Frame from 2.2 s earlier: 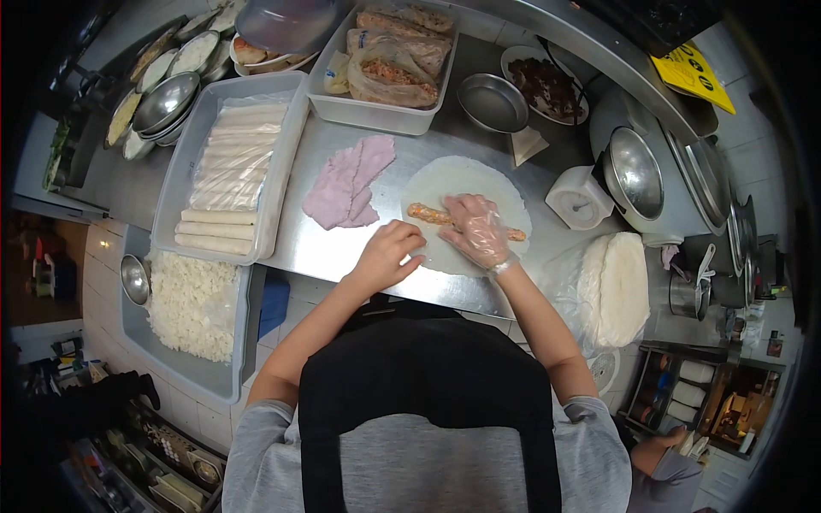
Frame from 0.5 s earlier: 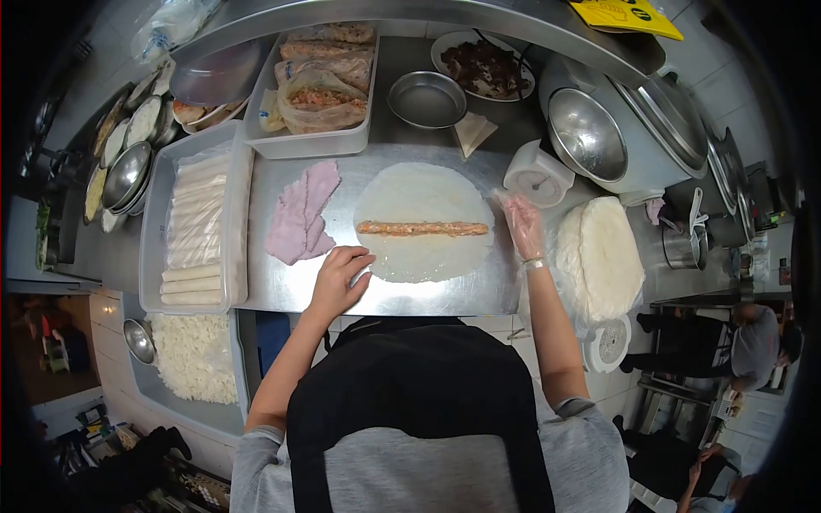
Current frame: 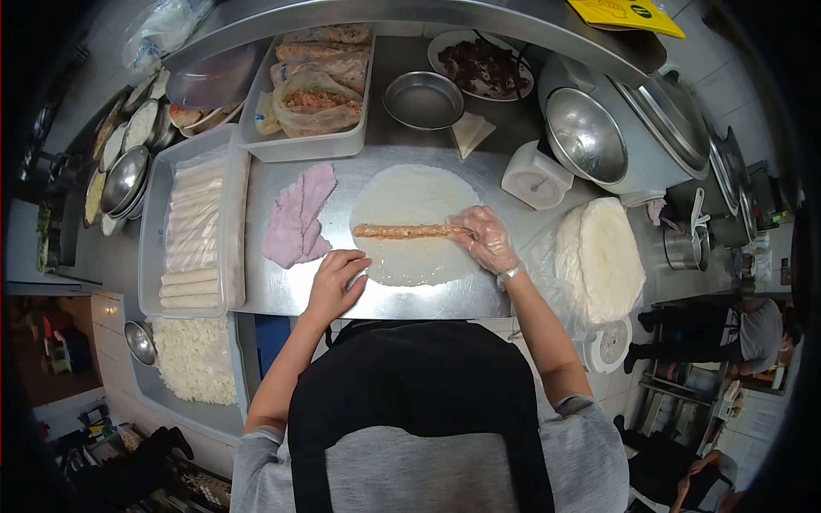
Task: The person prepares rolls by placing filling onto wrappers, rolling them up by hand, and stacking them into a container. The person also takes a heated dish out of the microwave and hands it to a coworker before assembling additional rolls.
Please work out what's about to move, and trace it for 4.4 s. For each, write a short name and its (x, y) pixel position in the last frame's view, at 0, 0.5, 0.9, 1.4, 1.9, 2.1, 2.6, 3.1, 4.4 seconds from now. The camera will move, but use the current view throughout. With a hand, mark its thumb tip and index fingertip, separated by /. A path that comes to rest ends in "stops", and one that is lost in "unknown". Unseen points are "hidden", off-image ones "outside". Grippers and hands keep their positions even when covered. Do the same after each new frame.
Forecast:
white spring roll wrapper with filling: (417, 227) (419, 228) (417, 227) (416, 208) (418, 213) stops
right hand: (455, 237)/(454, 217) (479, 244)/(479, 213) (463, 266)/(474, 218) (467, 192)/(469, 188) (425, 219)/(424, 202) (458, 212)/(467, 201) (385, 172)/(396, 168) (386, 175)/(395, 170) (400, 177)/(412, 179)

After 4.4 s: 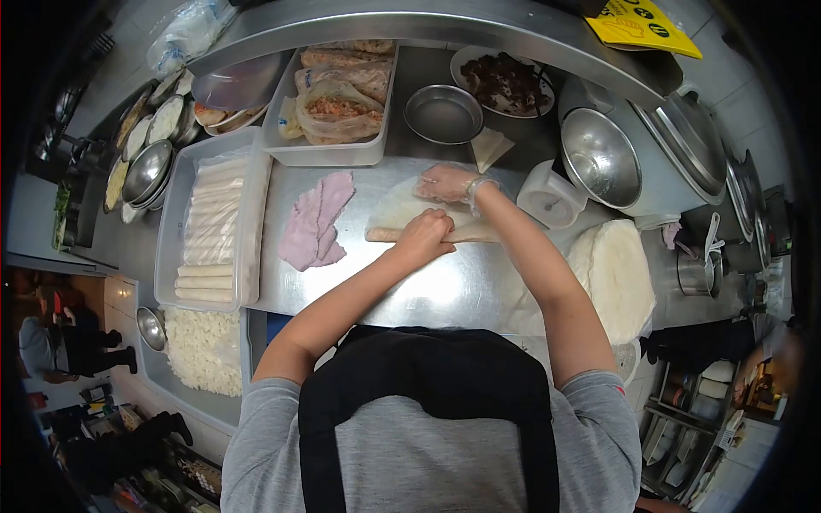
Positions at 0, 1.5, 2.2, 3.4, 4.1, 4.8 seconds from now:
left hand: (449, 246)/(447, 228) (491, 256)/(493, 231) (398, 244)/(392, 228) (431, 247)/(425, 229) (456, 249)/(451, 231) (475, 251)/(471, 234)
right hand: (416, 189)/(429, 192) (416, 190)/(424, 192) (396, 193)/(411, 194) (400, 194)/(411, 194) (422, 190)/(432, 193) (422, 189)/(434, 194)

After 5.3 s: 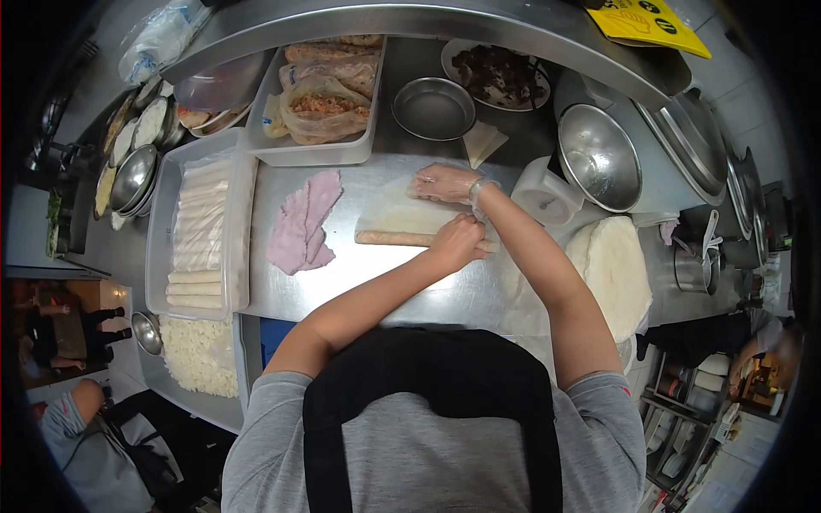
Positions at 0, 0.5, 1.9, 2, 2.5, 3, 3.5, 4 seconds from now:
white spring roll wrapper with filling: (426, 235) (424, 235) (427, 241) (428, 241) (422, 234) (418, 221) (416, 212) (418, 234)
left hand: (482, 253)/(477, 235) (455, 252)/(450, 231) (385, 252)/(384, 237) (385, 247)/(384, 237) (423, 266)/(427, 228) (425, 241)/(423, 199) (412, 224)/(424, 202) (409, 248)/(427, 224)
right hand: (413, 190)/(422, 193) (410, 190)/(421, 194) (475, 249)/(483, 237) (477, 241)/(485, 235) (483, 228)/(490, 227) (447, 223)/(445, 218) (447, 218)/(442, 210) (444, 238)/(444, 229)

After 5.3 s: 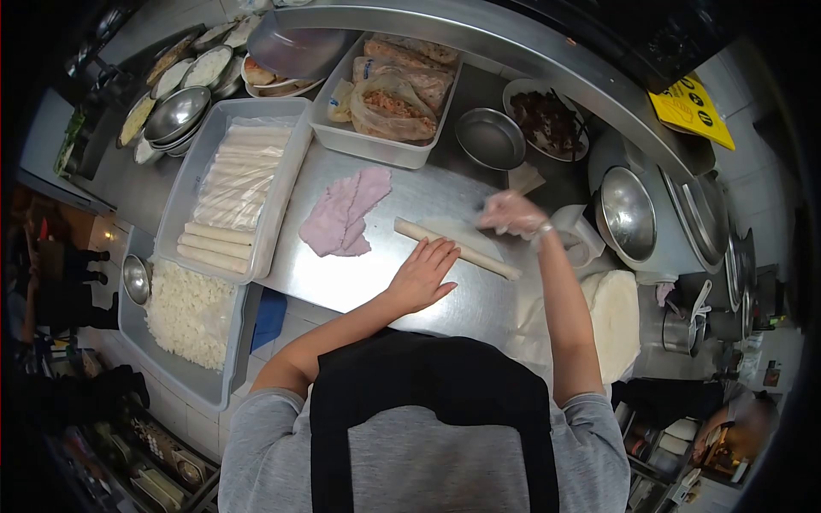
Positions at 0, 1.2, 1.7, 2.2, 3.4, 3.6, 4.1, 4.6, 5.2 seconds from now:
left hand: (453, 282)/(458, 246) (422, 241)/(432, 231) (441, 277)/(450, 245) (442, 280)/(450, 247) (451, 288)/(458, 248) (452, 287)/(459, 248) (464, 295)/(473, 256) stops
right hand: (479, 218)/(495, 217) (492, 150)/(507, 148) (479, 157)/(498, 168) (439, 221)/(453, 217) (487, 144)/(500, 136) (501, 137)/(512, 138) (494, 250)/(510, 249) (478, 242)/(496, 238) (478, 230)/(498, 227)

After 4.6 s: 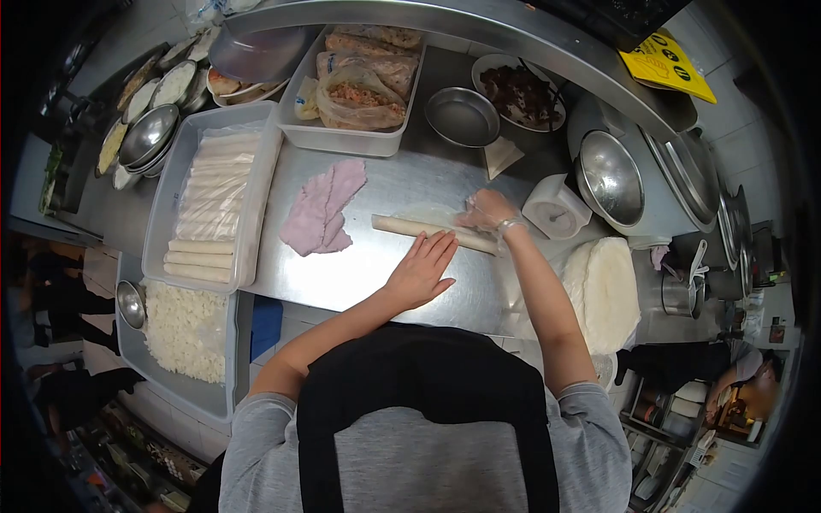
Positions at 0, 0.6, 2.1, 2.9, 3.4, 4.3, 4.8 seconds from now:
white spring roll wrapper with filling: (439, 233) (438, 234) (443, 210) (385, 303) (300, 343) (155, 423) (157, 443)
left hand: (452, 278)/(455, 238) (452, 278)/(455, 237) (428, 208)/(439, 199) (354, 287)/(356, 262) (284, 344)/(293, 316) (162, 417)/(157, 410) (166, 432)/(159, 432)
right hand: (461, 223)/(479, 217) (460, 211)/(480, 205) (460, 208)/(458, 202) (382, 313)/(383, 285) (298, 357)/(295, 341) (161, 431)/(143, 425) (155, 458)/(144, 436)

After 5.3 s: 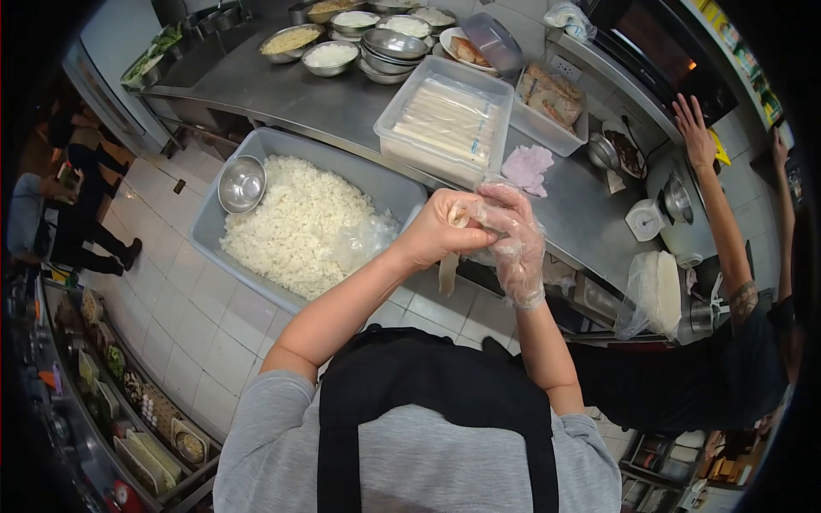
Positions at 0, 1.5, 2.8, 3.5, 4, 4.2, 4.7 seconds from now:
white spring roll wrapper with filling: (452, 250) hidden (423, 218) (429, 267) (440, 229) stops
left hand: (492, 236)/(484, 230) (488, 240)/(488, 232) (369, 144)/(401, 152) (462, 246)/(465, 227) (471, 223)/(465, 230) (470, 217)/(462, 224) (467, 228)/(454, 236)
right hand: (496, 236)/(475, 207) (470, 237)/(474, 214) (453, 267)/(423, 255) (447, 232)/(433, 218) (482, 238)/(485, 217) (454, 266)/(454, 237) (448, 241)/(448, 218)

